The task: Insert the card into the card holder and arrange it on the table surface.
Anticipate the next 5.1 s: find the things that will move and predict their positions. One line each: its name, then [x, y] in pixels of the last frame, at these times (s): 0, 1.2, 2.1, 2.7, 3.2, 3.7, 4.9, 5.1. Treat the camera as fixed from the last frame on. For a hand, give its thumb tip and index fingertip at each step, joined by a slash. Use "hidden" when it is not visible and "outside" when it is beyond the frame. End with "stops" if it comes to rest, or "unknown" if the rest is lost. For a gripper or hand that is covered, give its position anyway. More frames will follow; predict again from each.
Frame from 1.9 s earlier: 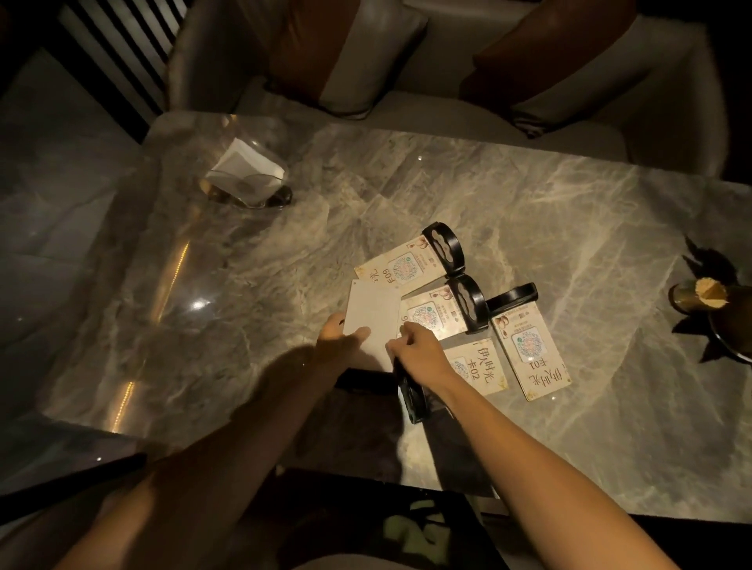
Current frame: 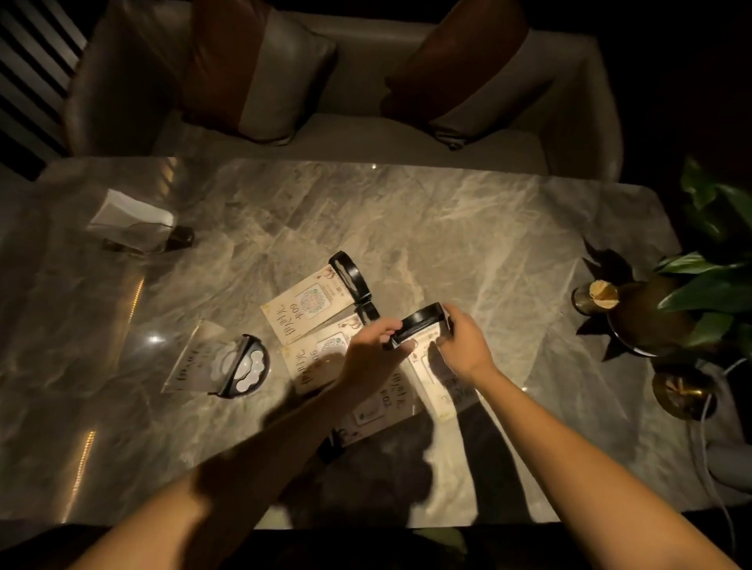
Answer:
acrylic card holder with black base, card 01: [427, 356] [482, 281] [485, 290] stops
acrylic card holder with black base, card 02: [374, 411] [374, 411] [374, 411] [364, 416] [429, 404] [492, 362] [458, 360] [458, 360]
left hand: [416, 337]/[409, 318] [485, 247]/[482, 236] [393, 375]/[393, 357] [345, 417]/[352, 388] [413, 382]/[408, 381] [470, 339]/[467, 338] [315, 410]/[298, 357] [309, 401]/[297, 355]
right hand: [444, 342]/[442, 313] [515, 256]/[506, 250] [443, 377]/[475, 354] [363, 444]/[365, 434] [452, 405]/[453, 400] [503, 368]/[503, 364] [330, 364]/[323, 336] [337, 368]/[328, 335]

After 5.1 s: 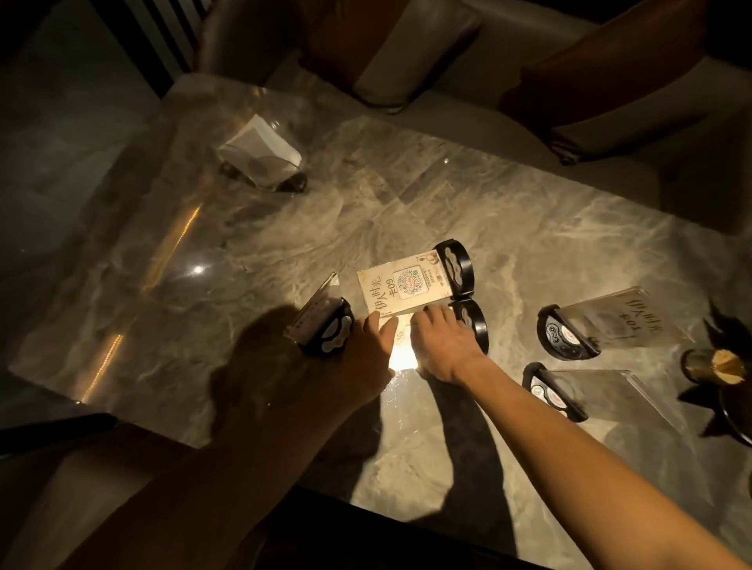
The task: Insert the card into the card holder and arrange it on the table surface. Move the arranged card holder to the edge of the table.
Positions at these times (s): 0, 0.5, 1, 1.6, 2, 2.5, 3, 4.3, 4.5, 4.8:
acrylic card holder with black base, card 06: [423, 336] [435, 360] [461, 334] [470, 339] [467, 346] stops
acrylic card holder with black base, card 09: [414, 280] [414, 280] [414, 280] [414, 280] [422, 285] [417, 281] [408, 290] [483, 276] [492, 275] [486, 260]
left hand: [386, 381]/[385, 332] [395, 375]/[384, 334] [455, 311]/[461, 297] [474, 321]/[485, 320] [449, 273]/[458, 242] [424, 293]/[403, 253] [399, 295]/[390, 255] [508, 241]/[514, 232] [536, 243]/[540, 234] [621, 296]/[639, 265]
right hand: [424, 357]/[421, 321] [440, 362]/[436, 336] [481, 334]/[482, 321] [517, 367]/[493, 340] [559, 300]/[550, 273] [452, 280]/[437, 229] [434, 277]/[427, 255] [527, 273]/[524, 269] [554, 278]/[553, 260] [643, 330]/[676, 289]

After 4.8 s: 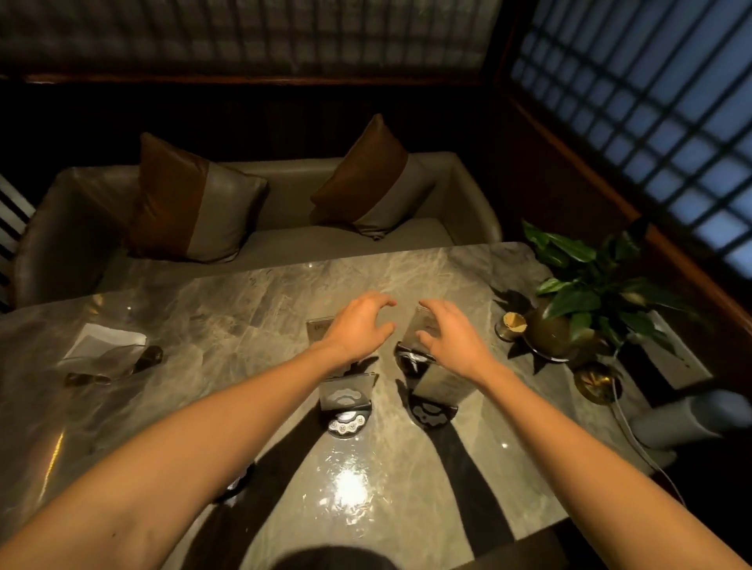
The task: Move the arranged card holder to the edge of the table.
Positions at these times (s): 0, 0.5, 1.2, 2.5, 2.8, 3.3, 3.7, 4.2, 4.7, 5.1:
acrylic card holder with black base, card 01: [417, 341] [417, 341] [423, 346] [486, 224] [488, 229] [490, 232] [490, 233] [496, 231] stops
acrylic card holder with black base, card 02: [438, 395] [438, 395] [493, 360] [533, 209] [535, 219] [527, 225] stops
left hand: [392, 321]/[394, 298] [444, 339]/[453, 299] [434, 322]/[439, 309] [494, 203]/[503, 189] [495, 209]/[505, 197] [498, 209]/[505, 202] [499, 208]/[504, 201] [502, 209]/[509, 200] stops
right hand: [418, 333]/[422, 301] [464, 379]/[457, 348] [518, 342]/[506, 340] [551, 191]/[541, 190] [551, 202]/[540, 201] [540, 207]/[531, 208] [546, 205]/[537, 206] stops

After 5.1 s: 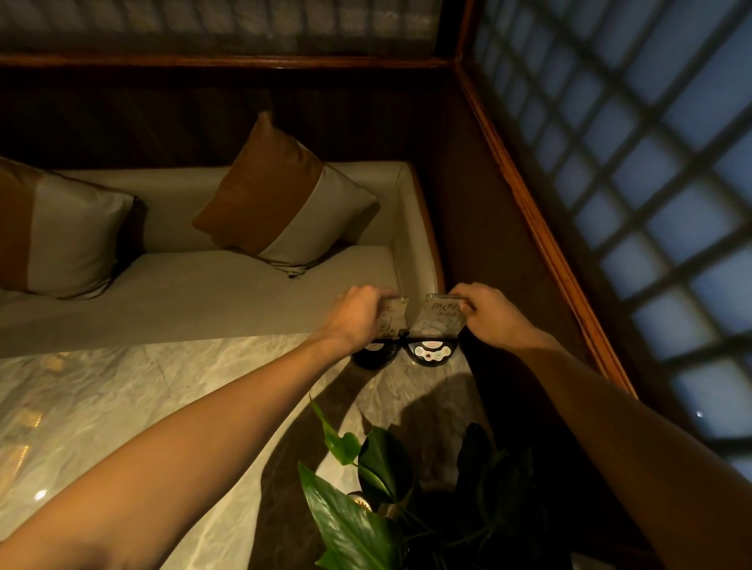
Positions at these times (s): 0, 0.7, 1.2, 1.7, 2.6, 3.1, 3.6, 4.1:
acrylic card holder with black base, card 06: outside outside outside outside outside [30, 514] [193, 371] [216, 346]
acrylic card holder with black base, card 09: outside outside outside outside outside [127, 464] [274, 350] [289, 347]
left hand: [376, 309]/[396, 292] [323, 312]/[322, 276] outside outside outside outside [134, 352]/[148, 340] [164, 327]/[174, 311]
right hand: [462, 305]/[448, 302] [434, 307]/[427, 268] [139, 390]/[152, 313] outside outside [109, 431]/[93, 430] [275, 326]/[262, 321] [288, 323]/[281, 319]

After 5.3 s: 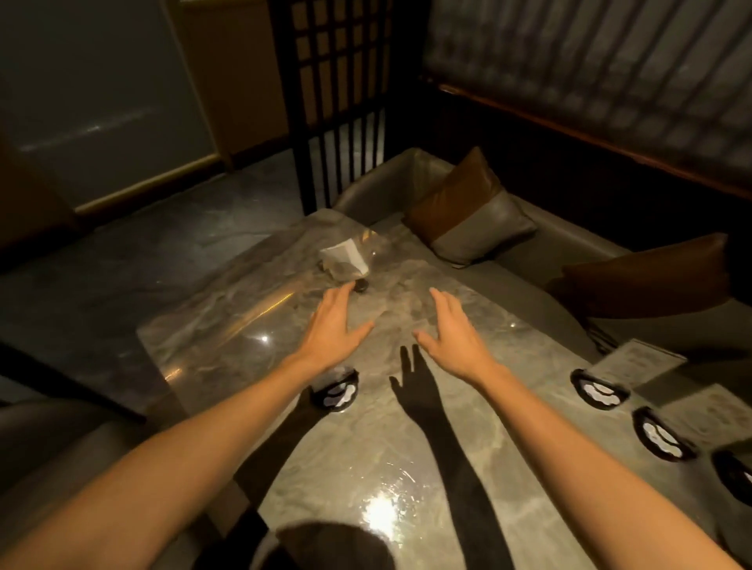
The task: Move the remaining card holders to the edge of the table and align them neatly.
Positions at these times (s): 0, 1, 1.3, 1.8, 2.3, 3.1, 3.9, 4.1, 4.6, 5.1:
acrylic card holder with black base, card 10: [330, 389] [412, 341] [497, 328] [570, 330] [582, 337] [602, 338] stops
acrylic card holder with black base, card 09: [691, 424] [691, 424] [691, 424] [691, 424] [691, 424] [691, 423] [731, 425] [740, 426] [751, 423] [750, 417]
left hand: [373, 322]/[352, 282] [406, 325]/[410, 319] [492, 312]/[496, 310] [562, 312]/[563, 313] [575, 319]/[570, 306] [690, 381]/[709, 354] [749, 393]/outside [751, 394]/outside [736, 390]/[741, 380] [638, 363]/[646, 355]
right hand: [416, 330]/[435, 289] [438, 332]/[431, 327] [526, 326]/[518, 322] [604, 329]/[590, 324] [616, 343]/[603, 321] outside/[751, 405] outside outside outside [694, 369]/[684, 348]

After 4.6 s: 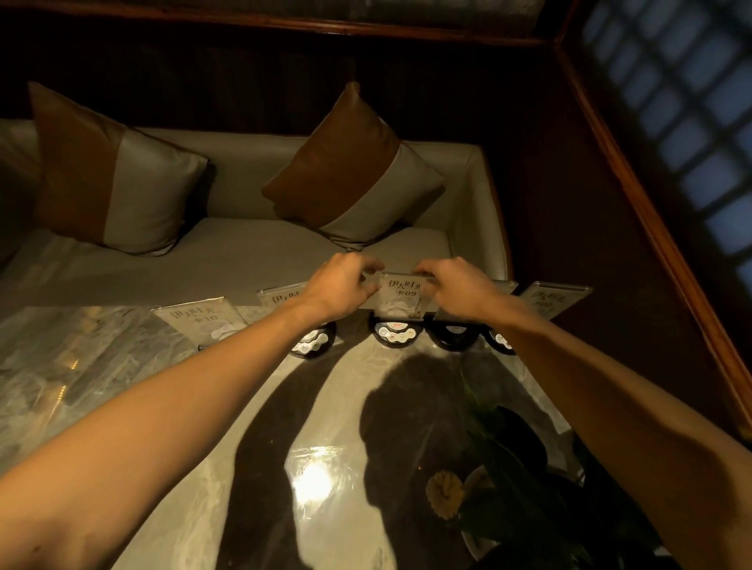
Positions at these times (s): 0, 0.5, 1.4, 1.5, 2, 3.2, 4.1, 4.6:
acrylic card holder with black base, card 10: [208, 324] [208, 324] [208, 324] [208, 324] [208, 324] [257, 302] stops
acrylic card holder with black base, card 06: [300, 317] [302, 317] [333, 305] [333, 305] [331, 304] [320, 312] [317, 304] [322, 302]
acrylic card holder with black base, card 09: [401, 308] [385, 315] stops
left hand: [376, 283]/[381, 264] [285, 313]/[294, 294] [314, 281]/[327, 275] [315, 281]/[328, 274] [310, 287]/[316, 260] [266, 279]/[277, 272] [274, 284]/[276, 279] [276, 284]/[275, 283]
right hand: [423, 288]/[412, 274] [327, 290]/[316, 265] [354, 277]/[349, 277] [355, 277]/[351, 278] [353, 276]/[349, 275] [288, 277]/[292, 282] [308, 285]/[303, 269] [332, 285]/[331, 284]

